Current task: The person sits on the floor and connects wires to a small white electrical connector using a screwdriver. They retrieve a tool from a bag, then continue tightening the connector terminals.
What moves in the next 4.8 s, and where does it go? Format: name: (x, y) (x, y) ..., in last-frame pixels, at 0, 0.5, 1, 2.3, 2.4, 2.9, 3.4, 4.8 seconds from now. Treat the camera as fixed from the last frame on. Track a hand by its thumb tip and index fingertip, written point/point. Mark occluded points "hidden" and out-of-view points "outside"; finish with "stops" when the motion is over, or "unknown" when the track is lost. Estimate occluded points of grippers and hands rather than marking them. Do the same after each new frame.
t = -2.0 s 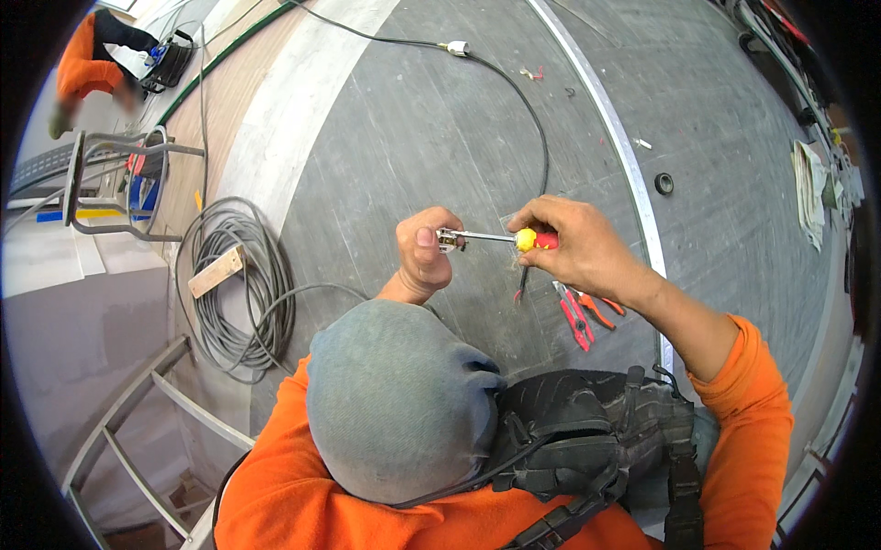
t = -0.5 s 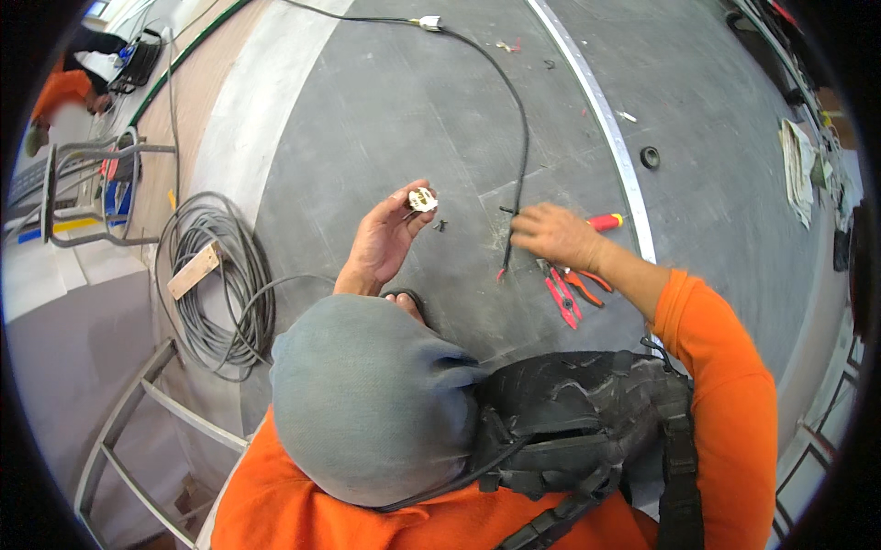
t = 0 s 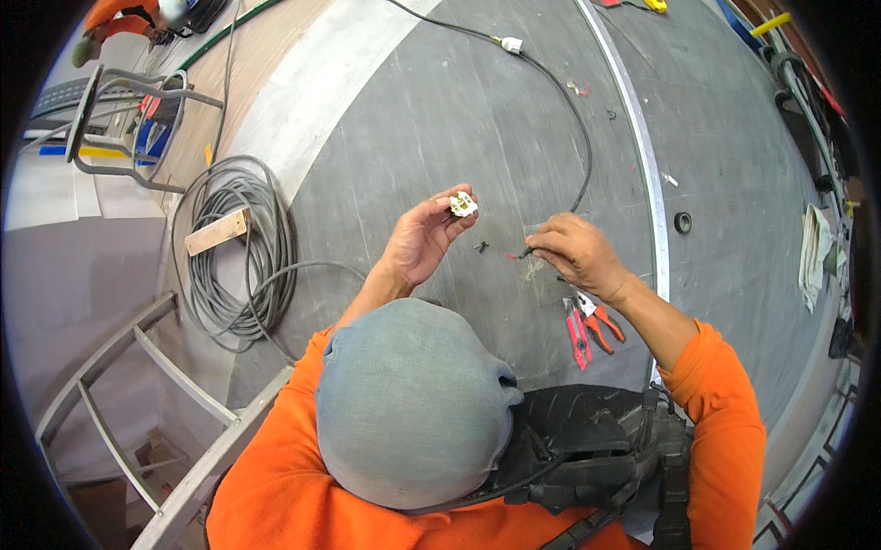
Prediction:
small white plug connector: (463, 205) (464, 207) (477, 217) (481, 206) (483, 206) (494, 213) stops
black power cable: (567, 99) (563, 101) (552, 114) (552, 124) (561, 121) (580, 124) stops
left hand: (447, 197)/(468, 191) (445, 198)/(466, 186) (474, 200)/(491, 199) (487, 221)/(487, 188) (487, 223)/(487, 188) (493, 228)/(493, 199) (495, 230)/(496, 201) (494, 233)/(499, 205)
right hand: (538, 256)/(533, 243) (531, 214)/(536, 206) (531, 218)/(537, 222) (539, 224)/(552, 228) (537, 230)/(553, 232) (536, 230)/(556, 227) (535, 232)/(556, 229) (534, 229)/(549, 228)

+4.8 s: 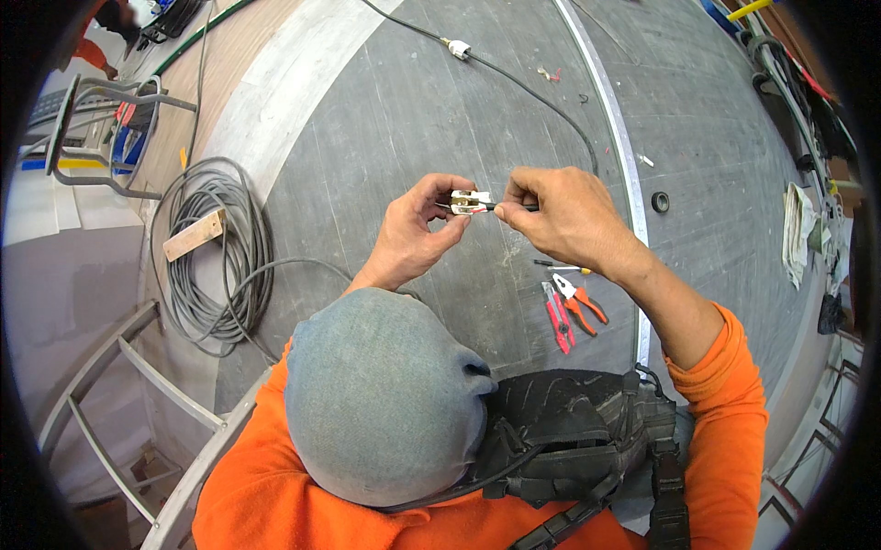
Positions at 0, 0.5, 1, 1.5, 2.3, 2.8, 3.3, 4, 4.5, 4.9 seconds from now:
left hand: (466, 218)/(469, 189) (471, 216)/(472, 186) (468, 208)/(457, 178) (464, 206)/(455, 175) (464, 207)/(457, 177) (466, 209)/(463, 180) (466, 208)/(461, 176) (465, 214)/(461, 182) (464, 215)/(464, 185) (465, 220)/(465, 191)
right hand: (505, 211)/(521, 209) (507, 209)/(522, 207) (503, 201)/(517, 204) (499, 201)/(512, 205) (501, 204)/(513, 209) (499, 201)/(510, 206) (488, 193)/(504, 197) (490, 203)/(507, 203) (489, 202)/(505, 201) (485, 201)/(503, 197)

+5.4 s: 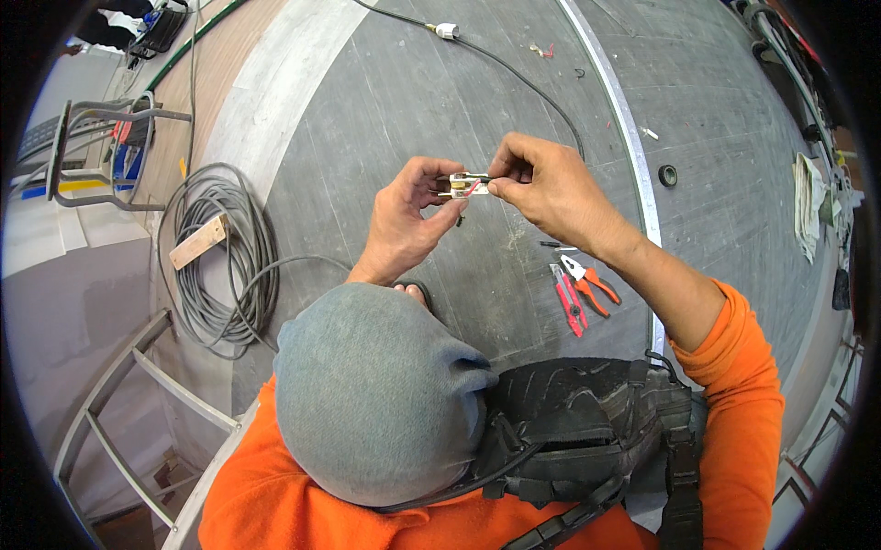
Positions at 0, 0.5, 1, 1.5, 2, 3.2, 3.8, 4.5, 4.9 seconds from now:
red and yellow screwdriver: (569, 249) (569, 249) (569, 249) (569, 249) (569, 249) (569, 249) (595, 247) (558, 204) (545, 209)
small white plug connector: (465, 186) (462, 181) (455, 183) (458, 184) (459, 184) (456, 185) (448, 190) (476, 203) (477, 207)
left hand: (463, 204)/(457, 170) (466, 198)/(462, 154) (463, 198)/(461, 158) (463, 199)/(462, 159) (464, 200)/(465, 161) (462, 198)/(465, 170) (453, 197)/(447, 169) (474, 214)/(476, 182) (476, 217)/(478, 196)
right hand: (496, 185)/(503, 178) (495, 188)/(501, 182) (484, 194)/(487, 181) (485, 190)/(477, 178) (486, 184)/(480, 175) (477, 194)/(480, 186) (601, 253)/(596, 234) (592, 218)/(576, 193) (581, 224)/(561, 200)

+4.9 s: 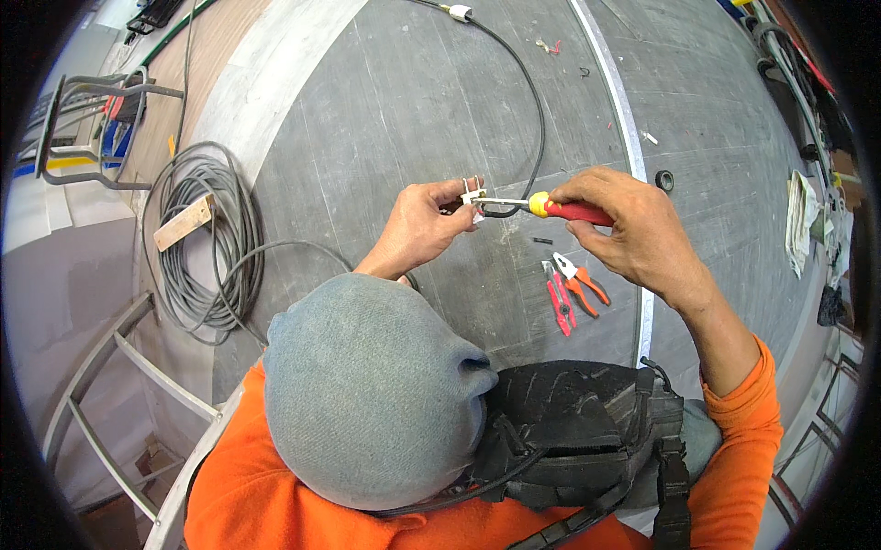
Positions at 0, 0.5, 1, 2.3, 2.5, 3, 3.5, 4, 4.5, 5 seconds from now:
red and yellow screwdriver: (545, 206) (542, 203) (530, 207) (526, 206) (528, 200) (521, 195) (521, 186) (512, 190) (521, 183) (518, 177)
small white plug connector: (474, 199) (476, 200) (469, 198) (456, 186) (458, 177) (452, 177) (449, 180) (448, 183) (445, 172) (443, 176)
left hand: (472, 209)/(474, 188) (473, 210)/(476, 193) (467, 209)/(469, 190) (455, 199)/(451, 174) (456, 191)/(453, 166) (451, 187)/(448, 164) (449, 187)/(451, 182) (446, 190)/(447, 174) (442, 184)/(440, 163) (442, 187)/(442, 170)
right hand: (582, 225)/(563, 199) (580, 222)/(562, 204) (558, 230)/(551, 209) (555, 210)/(554, 194) (554, 213)/(557, 192) (543, 206)/(554, 200) (551, 205)/(549, 177) (542, 208)/(539, 184) (548, 201)/(550, 183) (537, 170)/(550, 152)

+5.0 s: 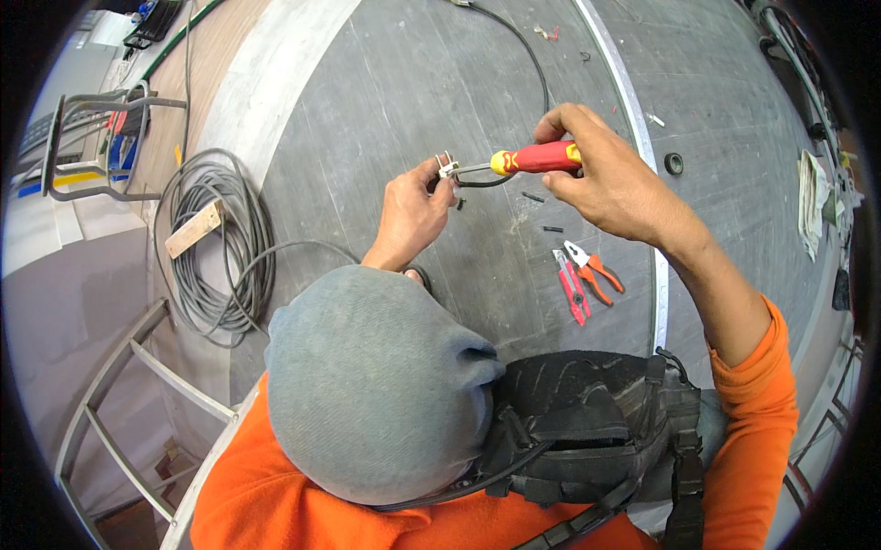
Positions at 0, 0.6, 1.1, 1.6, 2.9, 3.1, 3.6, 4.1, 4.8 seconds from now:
red and yellow screwdriver: (513, 162) (496, 150) (490, 146) (501, 146) (511, 140) (509, 141) (518, 135) (496, 142) (489, 143)
small white plug connector: (447, 169) (444, 173) (448, 175) (455, 181) (442, 168) (443, 168) (420, 169) (423, 168) (427, 171)
black power cable: (544, 82) (542, 71) (534, 58) (545, 64) (542, 74) (543, 74) (540, 77) (541, 76) (540, 69)
right hand: (537, 156)/(550, 138) (515, 136)/(528, 122) (510, 126)/(514, 102) (501, 129)/(514, 111) (544, 140)/(541, 123) (541, 139)/(538, 120) (544, 133)/(545, 115) (523, 145)/(521, 123) (516, 143)/(509, 121)

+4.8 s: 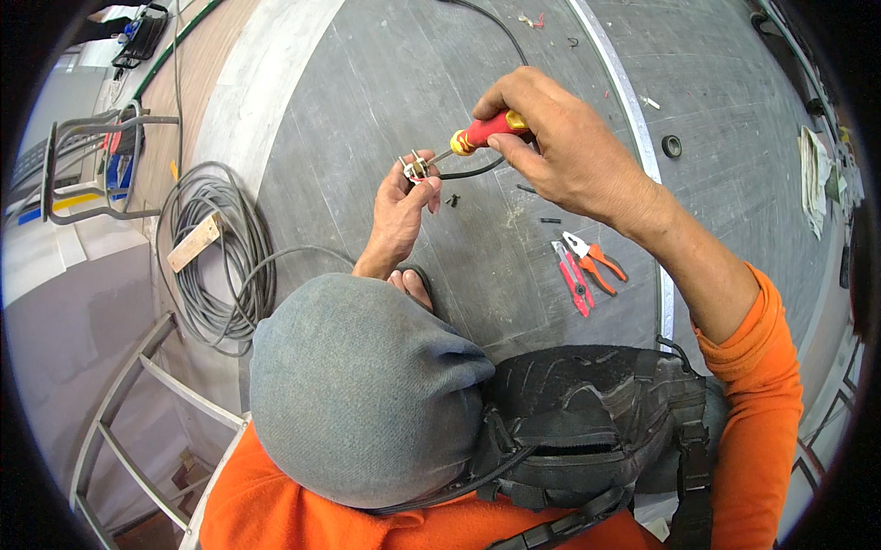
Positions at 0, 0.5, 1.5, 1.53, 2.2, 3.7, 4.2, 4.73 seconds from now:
red and yellow screwdriver: (471, 137) (464, 140) (453, 163) (457, 155) (453, 165) (491, 139) (484, 141) (517, 128)
black power cable: (523, 56) (521, 56) (527, 77) (526, 78) (527, 81) (532, 69) (529, 68) (528, 75)
left hand: (436, 178)/(432, 154) (433, 178)/(429, 154) (428, 189)/(421, 166) (428, 189)/(420, 166) (421, 185)/(415, 163) (428, 179)/(423, 153) stops
right hand: (499, 135)/(490, 113) (490, 139)/(482, 119) (473, 159)/(493, 134) (470, 155)/(489, 131) (477, 167)/(491, 149) (505, 119)/(518, 130) (498, 135)/(509, 126) (552, 139)/(546, 135)

